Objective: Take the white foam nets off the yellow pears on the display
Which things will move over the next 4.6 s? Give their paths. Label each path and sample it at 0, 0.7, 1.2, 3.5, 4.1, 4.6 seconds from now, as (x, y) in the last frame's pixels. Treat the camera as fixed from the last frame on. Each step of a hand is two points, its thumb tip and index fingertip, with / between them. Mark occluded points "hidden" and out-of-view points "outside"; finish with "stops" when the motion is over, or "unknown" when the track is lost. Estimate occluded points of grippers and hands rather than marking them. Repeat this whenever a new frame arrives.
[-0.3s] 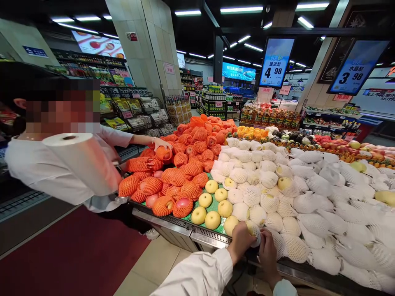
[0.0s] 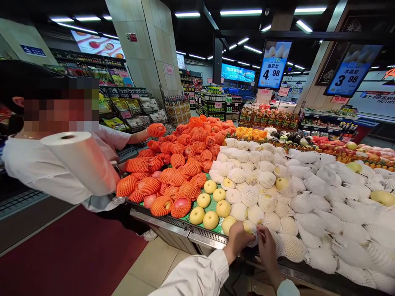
yellow pear: (249, 229) (252, 220) (245, 209) hidden (247, 231) (247, 231)
yellow pear: (239, 211) (239, 211) (239, 211) (252, 205) (242, 213) (239, 212)
white foam net: (254, 235) (261, 225) (276, 237) hidden (281, 237) (281, 239)
right hand: (258, 231)/(256, 229) (265, 223)/(259, 219) (279, 219)/(283, 227) unknown

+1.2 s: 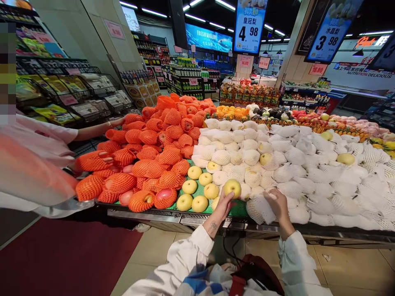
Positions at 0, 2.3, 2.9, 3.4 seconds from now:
yellow pear: (231, 189) hidden (236, 207) (236, 207)
yellow pear: (244, 192) (238, 184) (229, 192) (227, 191)
left hand: (233, 193)/(234, 188) (234, 193)/(237, 177) (229, 199)/(228, 187) (218, 182)/(221, 175)

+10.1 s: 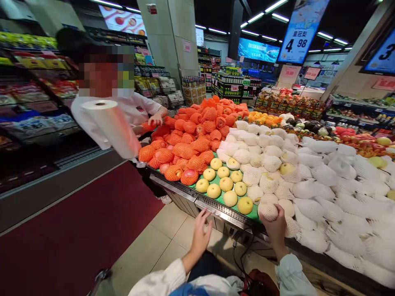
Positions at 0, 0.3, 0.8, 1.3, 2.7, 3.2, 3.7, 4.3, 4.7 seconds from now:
yellow pear: (268, 211) (268, 206) (263, 203) (262, 200) (261, 214) stops
yellow pear: (289, 227) (289, 227) (289, 227) (289, 227) (281, 223) (282, 224) (282, 225) (284, 227) (293, 220)
white foam net: (268, 211) (270, 209) (265, 198) hidden hidden hidden hidden hidden hidden
white foam net: (289, 227) (289, 227) (289, 227) (289, 227) (281, 223) (283, 223) (284, 221) (286, 219) (288, 213)
left hand: (211, 220)/(213, 215) (269, 207)/(268, 198) (267, 202)/(258, 191) (258, 191)/(259, 189) unknown
right hand: (262, 213)/(273, 206) (266, 213)/(278, 203) (274, 207)/(270, 204) (261, 209)/(265, 193) (278, 223)/(286, 217) (291, 228)/(287, 221) (295, 235)/(284, 218) (295, 242)/(285, 220) (285, 227)/(293, 214)

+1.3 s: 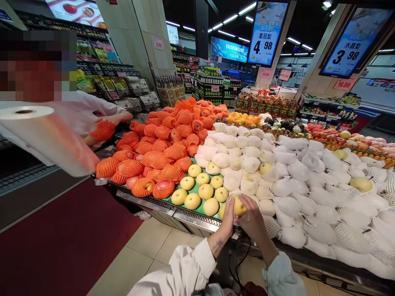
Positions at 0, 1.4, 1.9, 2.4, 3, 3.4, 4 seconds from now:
yellow pear: (238, 206) (241, 217) stops
yellow pear: (270, 226) (260, 224) (262, 224) (262, 225) (264, 226) (270, 220) (266, 214)
white foam net: (270, 226) (260, 224) (262, 224) (263, 220) (265, 219) (265, 214) (226, 206)
right hand: (237, 215)/(240, 197) (257, 225)/(265, 216) (270, 227)/(266, 220) (274, 233)/(264, 217) (275, 239)/(264, 219) (263, 228)/(271, 213) (258, 218)/(268, 211)

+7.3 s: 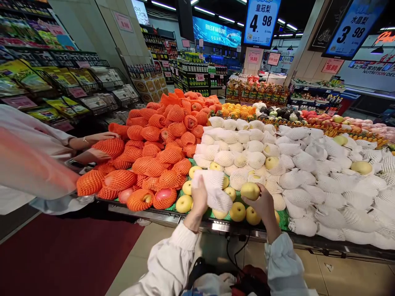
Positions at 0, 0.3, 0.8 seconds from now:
yellow pear: (250, 191) (242, 194) (244, 197)
white foam net: (214, 192) (192, 198) (194, 201)
white foam net: (209, 181) (185, 187) (189, 191)
left hand: (207, 176)/(209, 179) (176, 183)/(179, 182) (193, 185)/(187, 182)
right hand: (243, 196)/(252, 185) (239, 200)/(245, 192) (246, 198)/(249, 193)

